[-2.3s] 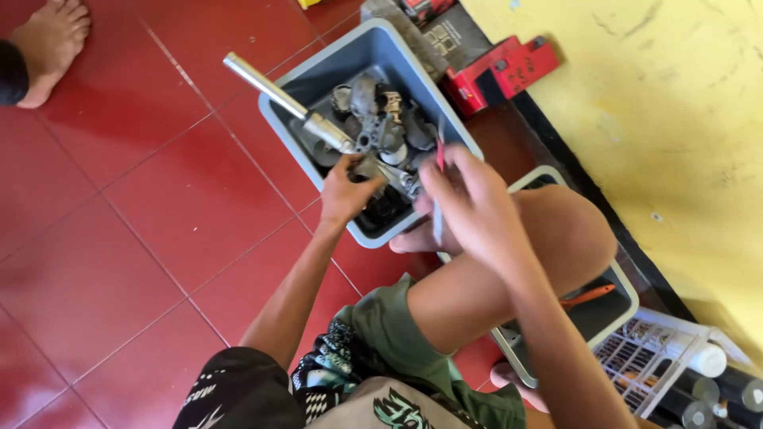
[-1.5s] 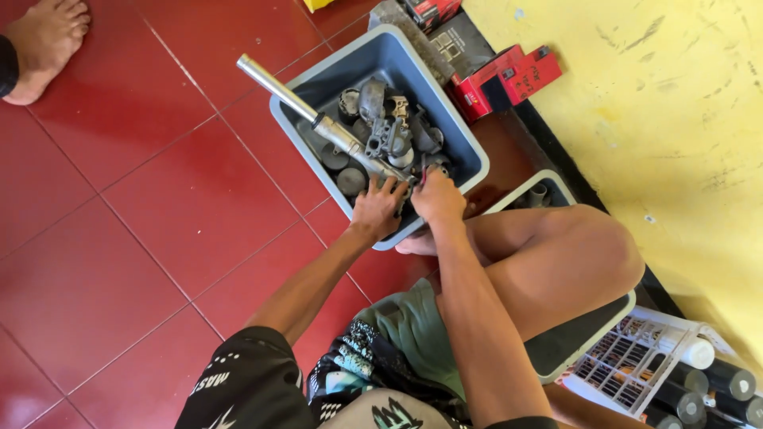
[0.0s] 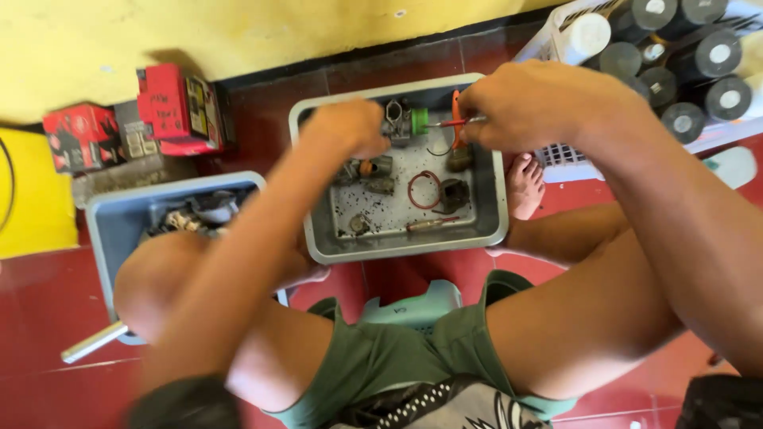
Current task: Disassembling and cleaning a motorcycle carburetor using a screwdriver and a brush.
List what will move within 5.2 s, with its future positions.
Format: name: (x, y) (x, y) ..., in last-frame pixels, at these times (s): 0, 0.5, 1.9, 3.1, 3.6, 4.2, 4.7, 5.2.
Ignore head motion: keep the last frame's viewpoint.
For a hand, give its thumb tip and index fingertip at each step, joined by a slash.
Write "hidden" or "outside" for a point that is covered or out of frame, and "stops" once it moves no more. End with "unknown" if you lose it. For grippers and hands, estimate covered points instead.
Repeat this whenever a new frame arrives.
carburetor body with green intake collar: (401, 123) (372, 132) (206, 121) (149, 100) (63, 108) (34, 111) (56, 103) (131, 114)
gray metal carburetor float bowl: hidden hidden (262, 159) (198, 110) (141, 123) (121, 129) (146, 120) (197, 115)
red screwdriver with clear handle: (459, 122) (440, 105) (322, 189) (354, 79) (266, 160) (252, 158) stops
left hand: (381, 144)/(361, 145) (388, 129)/(334, 125) (155, 58)/(216, 46) (31, 93)/(189, 42) outside/(30, 41) outside/(3, 44) outside/(25, 40) (52, 98)/(111, 82)
right hand: (467, 134)/(473, 130) (460, 134)/(485, 138) (274, 217)/(276, 156) (372, 105)/(346, 47) (287, 180)/(279, 167) (270, 176)/(263, 166) (268, 178)/(272, 197) (302, 186)/(264, 154)

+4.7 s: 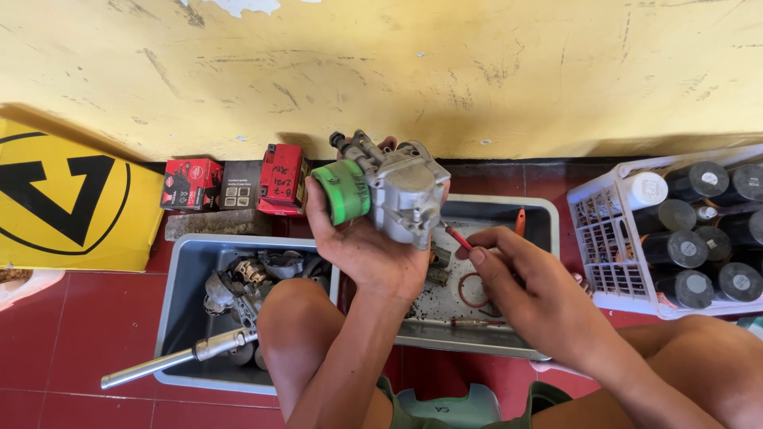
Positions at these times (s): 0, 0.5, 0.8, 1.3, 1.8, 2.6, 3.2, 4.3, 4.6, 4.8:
carburetor body with green intake collar: (367, 184) (387, 192) (398, 189) (431, 183) (476, 183) (420, 177) (425, 186) (417, 192) stops
gray metal carburetor float bowl: (411, 201) (425, 199) (432, 189) (474, 196) (528, 199) (484, 167) (489, 184) (485, 195) (493, 200) (486, 197)
red screwdriver with clear handle: (461, 241) (456, 235) (497, 233) (626, 205) (572, 200) (683, 169) (592, 202) (566, 225) (578, 227) (576, 231)
left hand: (313, 179)/(357, 143) (346, 176)/(378, 169) (363, 181)/(406, 161) (417, 170)/(452, 160) (483, 197)/(456, 153) (449, 181)/(481, 158) (446, 192)/(472, 171) (438, 206)/(472, 187) (448, 207)/(482, 195) (442, 204)/(472, 193)
right hand: (474, 255)/(465, 268) (488, 264)/(466, 235) (504, 244)/(503, 233) (657, 195)/(705, 169) (491, 241)/(534, 157) outside/(727, 144) (682, 180)/(639, 178) (628, 210)/(580, 217) (638, 215)/(618, 212) (632, 234)/(620, 215)

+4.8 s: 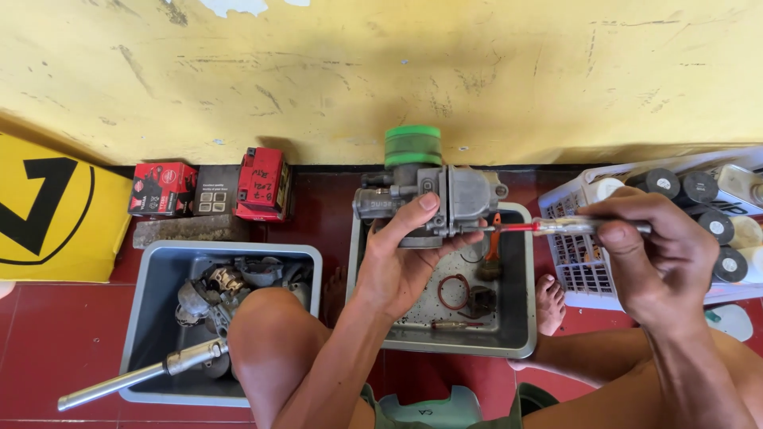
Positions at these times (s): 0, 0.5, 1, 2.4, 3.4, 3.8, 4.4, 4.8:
carburetor body with green intake collar: (411, 191) (434, 189) (396, 179) (376, 177) (373, 179) (400, 186) (418, 196) (430, 189)
gray metal carburetor float bowl: (472, 194) (500, 198) (459, 170) (440, 162) (440, 173) (463, 195) (476, 217) (487, 196)
red screwdriver with clear handle: (554, 226) (534, 244) (549, 253) (474, 234) (471, 240) (478, 244) (487, 257) (504, 270)
left hand: (432, 201)/(458, 191) (462, 209)/(461, 190) (424, 197)/(446, 160) (411, 195)/(430, 144) (408, 197)/(444, 178) (428, 210)/(458, 199) (445, 218)/(471, 214) (457, 203)/(467, 180)
right hand: (605, 228)/(593, 211) (565, 247)/(550, 233) (571, 265)/(536, 217) (485, 262)/(469, 213) (482, 264)/(469, 218) (503, 252)/(485, 231) (539, 262)/(491, 246) (536, 286)/(507, 262)

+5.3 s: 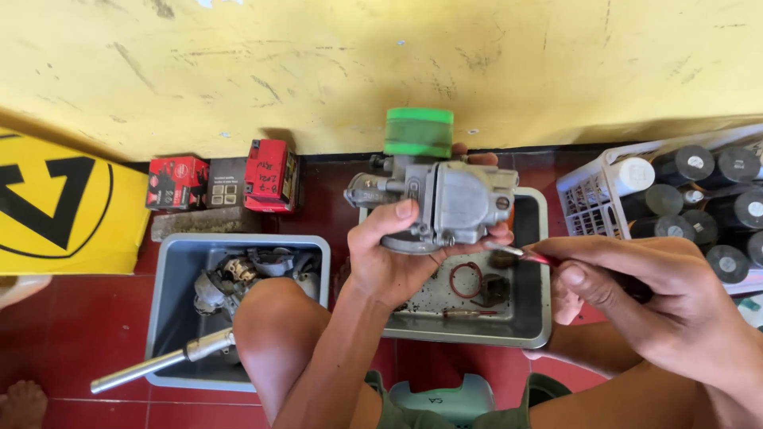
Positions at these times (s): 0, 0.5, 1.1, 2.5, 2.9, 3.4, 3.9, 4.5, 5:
carburetor body with green intake collar: (408, 179) (410, 184) (414, 185) (420, 189) (414, 189) (418, 190) (423, 193) (419, 187) (414, 184)
gray metal carburetor float bowl: (473, 200) (479, 211) (484, 212) (484, 220) (477, 220) (477, 224) (480, 225) (476, 214) (474, 215)
red screwdriver with clear handle: (536, 257) (508, 262) (508, 260) (502, 267) (493, 261) (493, 264) (492, 265) (491, 256) (486, 259)
left hand: (413, 209)/(470, 165) (421, 217)/(465, 160) (423, 219)/(469, 163) (446, 220)/(472, 197) (441, 221)/(449, 202) (443, 219)/(457, 207) (443, 218)/(471, 213) (437, 211)/(468, 209) (431, 210)/(470, 207)
right hand: (568, 278)/(538, 246) (539, 281)/(515, 251) (540, 282)/(517, 252) (519, 283)/(491, 259) (515, 275)/(501, 252) (508, 288)/(494, 257) (509, 286)/(491, 261) (510, 278)/(490, 247) (504, 280)/(478, 268)

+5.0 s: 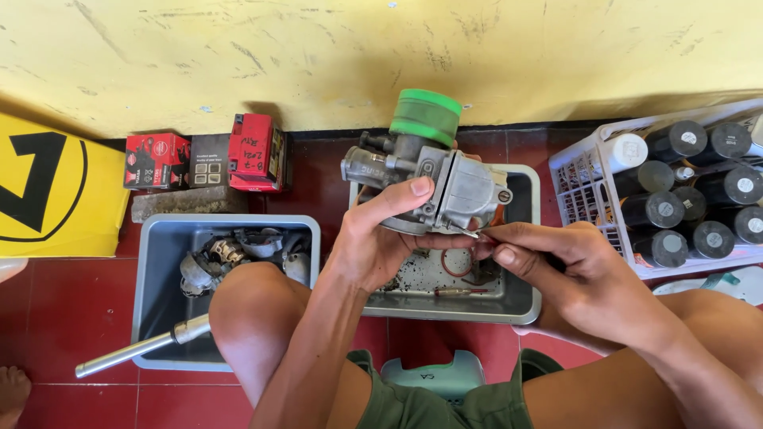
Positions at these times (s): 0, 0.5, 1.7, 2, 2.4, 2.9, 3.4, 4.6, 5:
carburetor body with green intake collar: (409, 158) (412, 160) (404, 171) (407, 164) (395, 156) (394, 153) (411, 155) (433, 205) (429, 183)
gray metal carburetor float bowl: (472, 191) (466, 186) (464, 196) (479, 182) (500, 158) (562, 191) (533, 216) (525, 200) (428, 276)
red screwdriver with clear handle: (483, 237) (491, 233) (519, 239) (487, 223) (613, 231) (659, 165) (639, 173) (619, 162) hidden
left hand: (427, 186)/(467, 183) (435, 185)/(455, 170) (427, 183)/(452, 185) (424, 177)/(456, 179) (435, 189)/(447, 136) (418, 177)/(421, 119) (436, 176)/(441, 141) (366, 213)/(481, 190) (375, 198)/(437, 164)
right hand: (501, 258)/(474, 246) (507, 246)/(491, 222) (544, 233)/(493, 217) (526, 224)/(499, 214) (549, 247)/(579, 261) (574, 166)/(571, 124) (574, 169)/(541, 174) (569, 157)/(547, 169) (466, 214)/(479, 188)

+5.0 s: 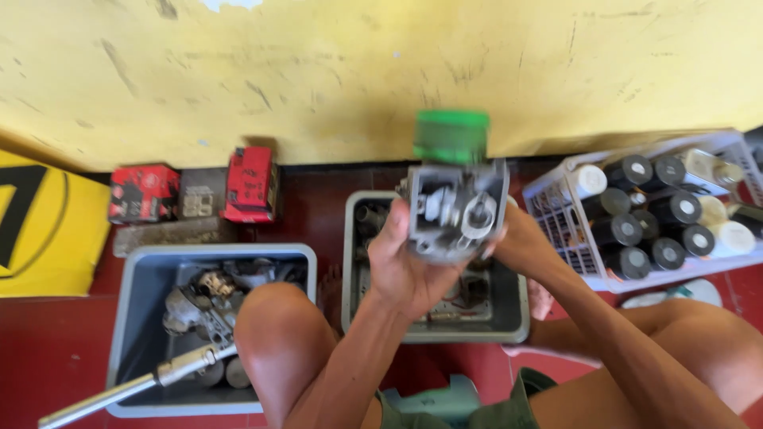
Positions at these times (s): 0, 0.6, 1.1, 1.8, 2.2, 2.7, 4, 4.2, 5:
carburetor body with green intake collar: (454, 193) (408, 165) (429, 170) (392, 195) (391, 196) (393, 197) (451, 231) (459, 222) (418, 187)
gray metal carburetor float bowl: (461, 264) (412, 305) (418, 304) stops
red screwdriver with clear handle: hidden hidden hidden (470, 231) (463, 229) (460, 229) hidden hidden (471, 211)
left hand: (406, 207)/(460, 177) (395, 180)/(438, 164) (435, 203)/(415, 153) (382, 206)/(366, 155) (392, 220)/(346, 156) (402, 220)/(346, 161) (479, 264)/(409, 187) (491, 249)/(408, 180) (400, 182)/(406, 163)
right hand: (470, 228)/(478, 205) (416, 317)/(424, 278) (469, 268)/(478, 256) (493, 247)/(473, 281) (487, 243)/(470, 279) (482, 241)/(469, 280) (480, 258)/(489, 288) (479, 255)/(485, 270) (479, 225)/(500, 242)

